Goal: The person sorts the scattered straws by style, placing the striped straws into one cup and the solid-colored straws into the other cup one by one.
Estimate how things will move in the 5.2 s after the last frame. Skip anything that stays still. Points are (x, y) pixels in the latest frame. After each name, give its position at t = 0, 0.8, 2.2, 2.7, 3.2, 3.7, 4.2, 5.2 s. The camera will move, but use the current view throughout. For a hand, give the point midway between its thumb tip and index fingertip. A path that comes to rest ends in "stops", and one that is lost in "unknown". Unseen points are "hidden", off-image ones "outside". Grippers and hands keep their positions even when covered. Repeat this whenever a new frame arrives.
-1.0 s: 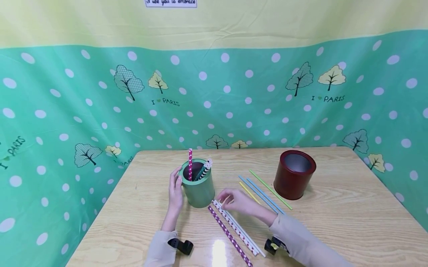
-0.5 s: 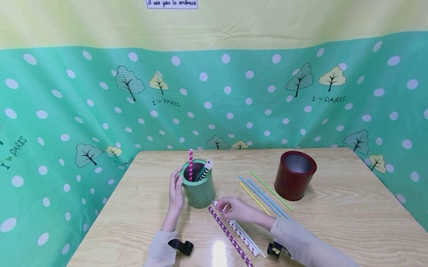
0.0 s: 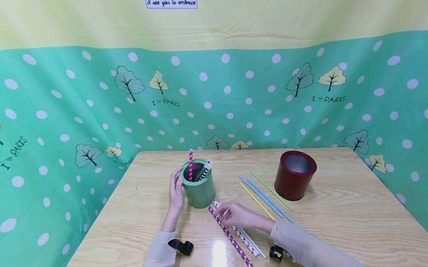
purple polka-dot straw: (230, 237) (228, 237) (229, 238) (228, 231) (227, 226) (226, 222) (225, 208) (227, 173)
right hand: (217, 223) (216, 229) (215, 234) (215, 225) (216, 220) (216, 215) (217, 200) (226, 169)

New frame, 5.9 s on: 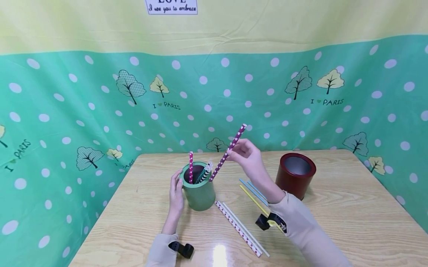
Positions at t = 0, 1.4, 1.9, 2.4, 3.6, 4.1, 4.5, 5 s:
purple polka-dot straw: (227, 154) (214, 153) (193, 170) stops
right hand: (227, 149) (216, 148) (215, 150) (221, 168) (220, 201) (222, 210) (222, 216) (223, 219)

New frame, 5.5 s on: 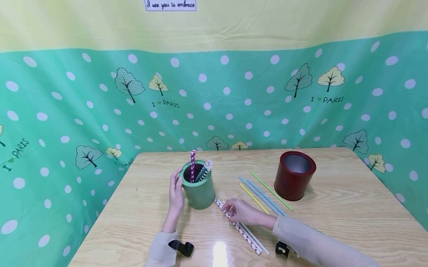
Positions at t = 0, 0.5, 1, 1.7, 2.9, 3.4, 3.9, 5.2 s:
white straw with pink pattern: (237, 226) (237, 227) (236, 228) (237, 228) (237, 224) (239, 220) (240, 215) (232, 187)
right hand: (224, 218) (224, 219) (223, 221) (221, 222) (222, 217) (223, 210) (224, 201) (228, 178)

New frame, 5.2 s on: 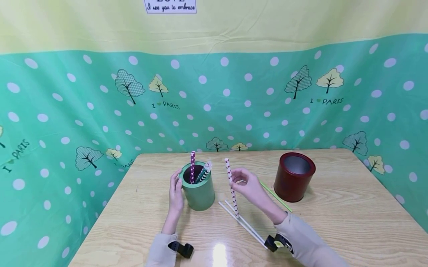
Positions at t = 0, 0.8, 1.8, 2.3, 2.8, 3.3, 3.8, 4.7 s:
white straw with pink pattern: (232, 188) (230, 171) (216, 165) (205, 172) (188, 169) stops
left hand: (177, 175) (177, 176) (176, 176) (177, 176) (176, 176) (182, 174) (213, 187) (242, 217)
right hand: (228, 180) (233, 168) (218, 164) (211, 165) (223, 169) (248, 172) (280, 173) (300, 176)

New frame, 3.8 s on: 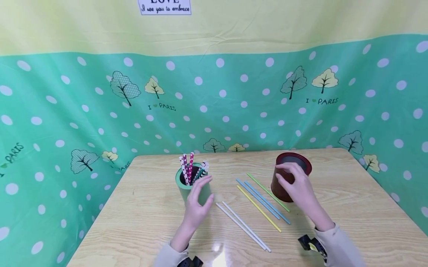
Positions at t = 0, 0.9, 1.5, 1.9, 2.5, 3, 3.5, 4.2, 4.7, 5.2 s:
plain white straw: (240, 225) (240, 225) (241, 226) (240, 226) (239, 227) (239, 228) (238, 225) (245, 205) (251, 188) (258, 165)
plain white straw: (245, 226) (245, 226) (245, 226) (245, 226) (252, 220) (257, 216) stops
left hand: (210, 188) (239, 218) (238, 225) (236, 226) (234, 227) (232, 228) (234, 226) (239, 205) (246, 189) (256, 169)
right hand: (276, 173) (296, 176) (297, 179) stops

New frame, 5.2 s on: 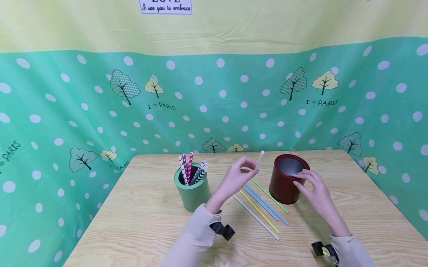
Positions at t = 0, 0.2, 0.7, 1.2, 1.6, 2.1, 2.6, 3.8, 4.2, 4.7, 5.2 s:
plain white straw: (257, 165) (258, 151) (268, 145) (279, 150) (281, 154) (285, 171) stops
left hand: (255, 170) (260, 161) (271, 151) (281, 154) (282, 159) (275, 164) (272, 182) (256, 215) (254, 217) stops

